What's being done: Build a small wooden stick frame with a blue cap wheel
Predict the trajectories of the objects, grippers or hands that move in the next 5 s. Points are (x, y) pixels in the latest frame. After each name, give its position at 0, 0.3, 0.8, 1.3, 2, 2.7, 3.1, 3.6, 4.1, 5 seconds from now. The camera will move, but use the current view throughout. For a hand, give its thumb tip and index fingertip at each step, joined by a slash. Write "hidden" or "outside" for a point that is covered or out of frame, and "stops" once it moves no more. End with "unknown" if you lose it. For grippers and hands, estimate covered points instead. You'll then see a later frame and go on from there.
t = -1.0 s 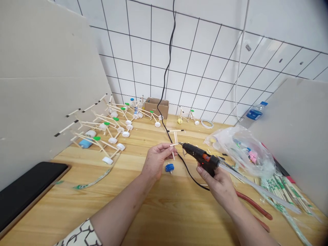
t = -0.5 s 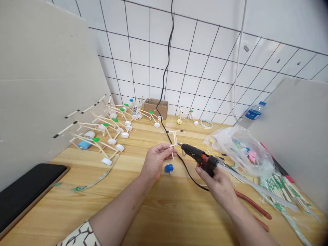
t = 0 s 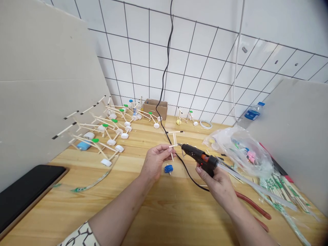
wooden stick fork frame with black-tipped handlebar: (175, 144) (178, 147) (180, 149) (180, 149) (177, 146) (177, 146) (176, 145) (176, 145) (176, 144) (181, 149)
left hand: (174, 149)/(172, 148) (178, 151)/(175, 151) (180, 154)/(178, 154) (180, 154)/(178, 153) (177, 150)/(174, 150) (177, 151)/(175, 150) (176, 150)/(174, 149) (177, 150)/(174, 149) (176, 150)/(173, 148) (180, 153)/(178, 153)

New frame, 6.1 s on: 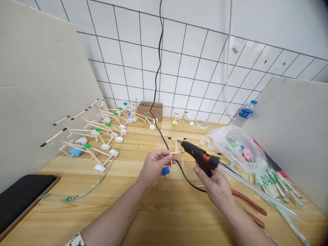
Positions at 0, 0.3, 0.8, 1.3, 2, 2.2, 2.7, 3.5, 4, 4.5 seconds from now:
wooden stick fork frame with black-tipped handlebar: (176, 151) (177, 151) (176, 150) (170, 145) (168, 143) (168, 143) (168, 143) (169, 143) (169, 143) (171, 144)
left hand: (176, 156)/(174, 155) (176, 156)/(174, 156) (175, 156)/(172, 155) (169, 151)/(167, 149) (167, 149)/(164, 147) (167, 149)/(164, 147) (167, 149)/(164, 148) (167, 149)/(165, 148) (171, 152)/(168, 146) (172, 154)/(168, 149)
right hand: (195, 167)/(193, 162) (195, 167)/(193, 161) (196, 166)/(194, 163) (198, 165)/(196, 165) (195, 167)/(192, 167) (194, 168)/(192, 170) (195, 167)/(194, 172) (194, 169)/(191, 166) (193, 169)/(189, 167) (192, 171)/(189, 169)

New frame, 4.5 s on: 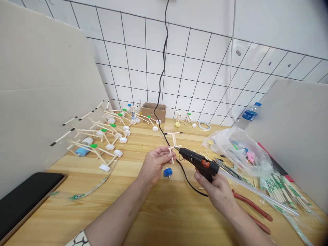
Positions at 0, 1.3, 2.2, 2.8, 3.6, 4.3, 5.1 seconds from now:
right hand: (195, 173)/(192, 171) (195, 175)/(192, 173) (194, 174)/(193, 174) (195, 175)/(195, 178) stops

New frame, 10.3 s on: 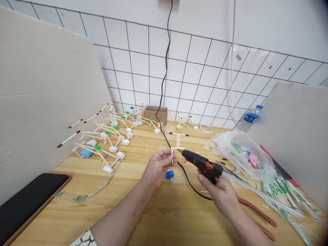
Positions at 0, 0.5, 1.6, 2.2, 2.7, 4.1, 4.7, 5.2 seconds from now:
black hot glue gun: (204, 165) (215, 153) (185, 134) (185, 136) stops
wooden stick fork frame with black-tipped handlebar: (178, 147) (173, 143) (170, 142) (175, 146) (184, 153) (187, 171) (185, 175) (185, 176)
left hand: (177, 157)/(173, 154) (171, 153)/(169, 149) (169, 152)/(166, 149) (173, 155)/(170, 152) (182, 164)/(179, 158) (184, 182)/(182, 174) (179, 185)/(180, 180) (178, 187)/(176, 188)
right hand: (198, 175)/(196, 174) (209, 162)/(205, 160) (183, 134)/(183, 133) (184, 137)/(186, 136) (194, 156)/(190, 161) (189, 181)/(193, 188) (188, 185)/(192, 194) (191, 196)/(192, 196)

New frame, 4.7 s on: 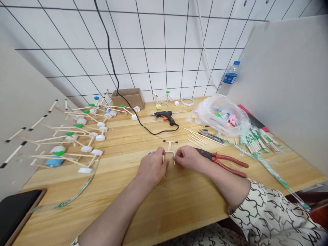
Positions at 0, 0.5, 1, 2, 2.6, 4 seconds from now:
wooden stick fork frame with black-tipped handlebar: (170, 151) (169, 152) (169, 152) (170, 149) (170, 148) (173, 145)
left hand: (165, 161)/(165, 156) (163, 163)/(162, 164) (163, 162)/(160, 166) (161, 160)/(160, 164) (162, 158)/(163, 163) (170, 159)/(169, 162)
right hand: (174, 159)/(178, 164) (177, 166)/(178, 166) (175, 166)/(178, 166) (173, 162)/(176, 164) (173, 159)/(177, 164) (173, 153)/(177, 162)

